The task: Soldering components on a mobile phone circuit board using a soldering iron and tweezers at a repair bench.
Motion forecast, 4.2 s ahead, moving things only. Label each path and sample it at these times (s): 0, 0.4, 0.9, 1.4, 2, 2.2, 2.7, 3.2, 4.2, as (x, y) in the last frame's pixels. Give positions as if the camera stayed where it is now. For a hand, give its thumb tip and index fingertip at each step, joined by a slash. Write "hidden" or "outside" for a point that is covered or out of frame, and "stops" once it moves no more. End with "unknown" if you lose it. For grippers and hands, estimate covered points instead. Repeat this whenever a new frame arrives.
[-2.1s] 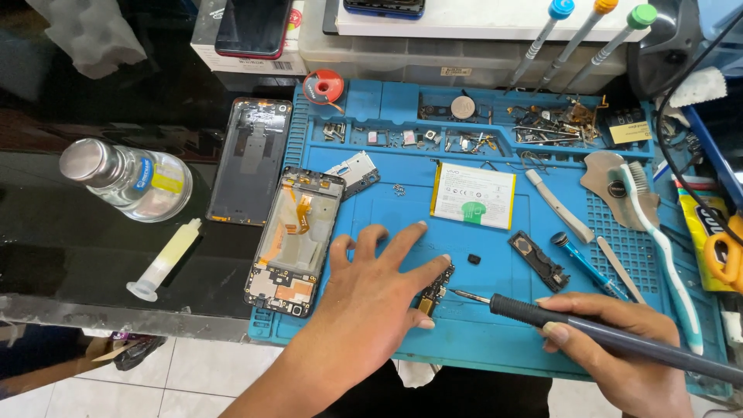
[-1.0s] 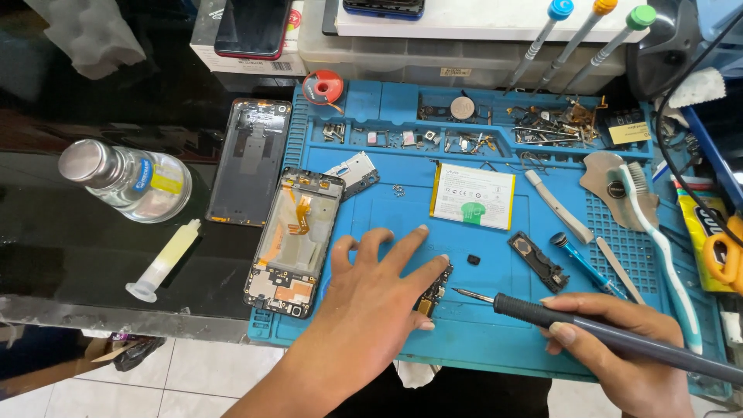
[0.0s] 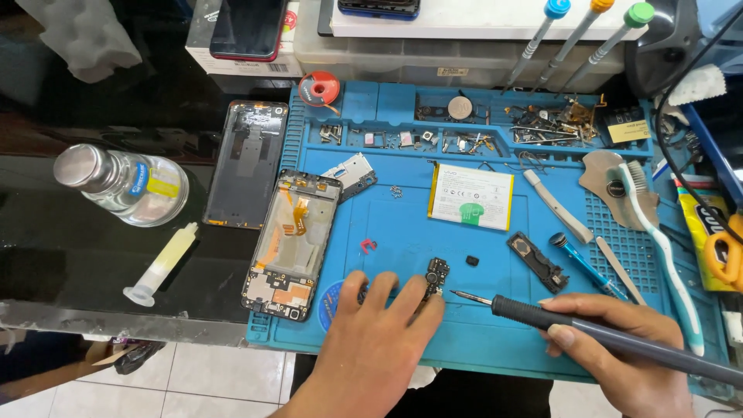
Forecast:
left hand: (409, 328)/(434, 301) (396, 323)/(434, 301) (398, 323)/(435, 302) (393, 324)/(435, 302) (393, 324)/(434, 303) (391, 322)/(434, 302) (389, 322)/(435, 300) (385, 319)/(435, 300) (381, 325)/(433, 301)

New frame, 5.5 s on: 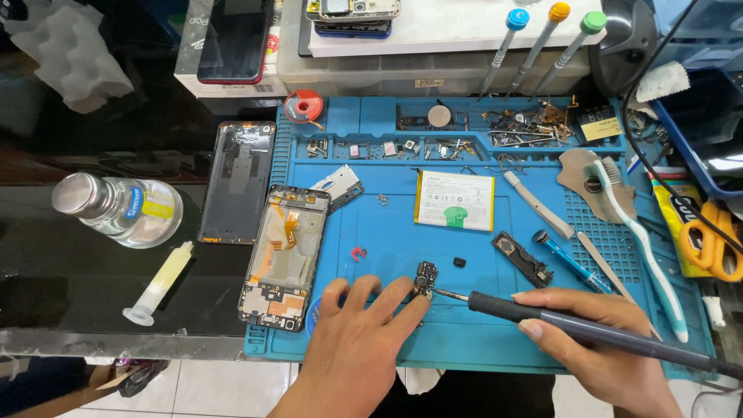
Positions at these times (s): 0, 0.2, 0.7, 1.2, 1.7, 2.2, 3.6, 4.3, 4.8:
dark grey soldering iron: (574, 326) (573, 327) (573, 329) (583, 328) (590, 324) (587, 315) (576, 343) (567, 343) (567, 343)
blue solder wire spool: (313, 313) (313, 313) (313, 313) (313, 313) (313, 313) (337, 323) (390, 334) (391, 324) (391, 324)
left hand: (376, 328)/(423, 304) (380, 327)/(423, 304) (376, 329)/(423, 304) (376, 329)/(423, 303) (383, 330)/(422, 305) (364, 350)/(341, 297) (400, 363)/(406, 302) (405, 353)/(407, 294) (405, 353)/(407, 294)
right hand: (527, 323)/(520, 300) (526, 323)/(519, 301) (526, 325)/(520, 303) (533, 322)/(527, 301) (543, 315)/(536, 293) (556, 312)/(551, 282) (531, 335)/(528, 307) (518, 334)/(514, 311) (518, 334)/(514, 311)

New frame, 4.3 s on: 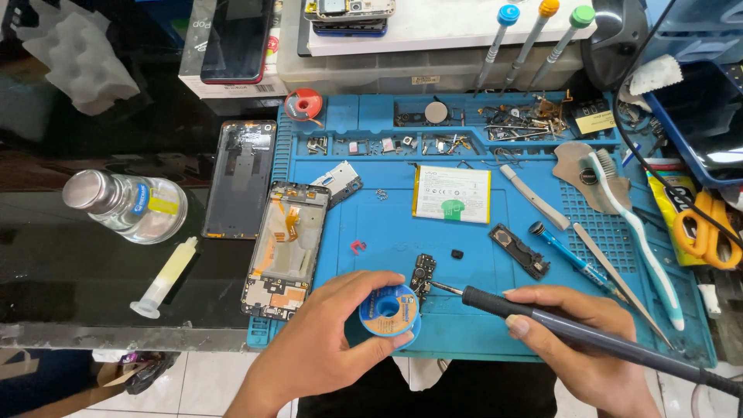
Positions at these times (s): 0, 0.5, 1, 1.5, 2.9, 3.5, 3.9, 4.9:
blue solder wire spool: (389, 311) (389, 311) (390, 311) (391, 311) (380, 304) (393, 326) (397, 315) (400, 309)
left hand: (402, 338)/(404, 282) (402, 337)/(404, 282) (404, 337)/(405, 283) (404, 337)/(406, 282) (397, 330)/(394, 275) (404, 352)/(409, 297) (413, 344)/(411, 285) (414, 335)/(414, 281)

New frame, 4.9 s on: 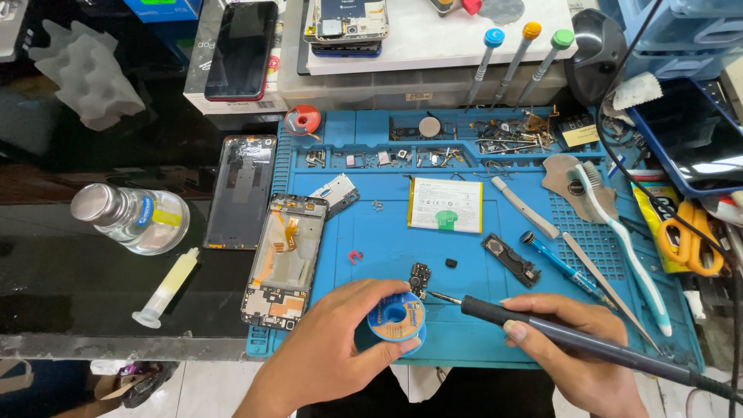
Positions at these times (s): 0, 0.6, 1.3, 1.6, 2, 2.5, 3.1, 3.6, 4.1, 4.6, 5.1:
left hand: (409, 342)/(409, 289) (413, 327)/(410, 285) (413, 314)/(411, 283) (413, 313)/(411, 283) (414, 314)/(409, 285) (414, 315)/(412, 284) (401, 315)/(403, 282) (399, 320)/(402, 283) (399, 325)/(402, 286) (399, 341)/(401, 295) (400, 335)/(402, 292)

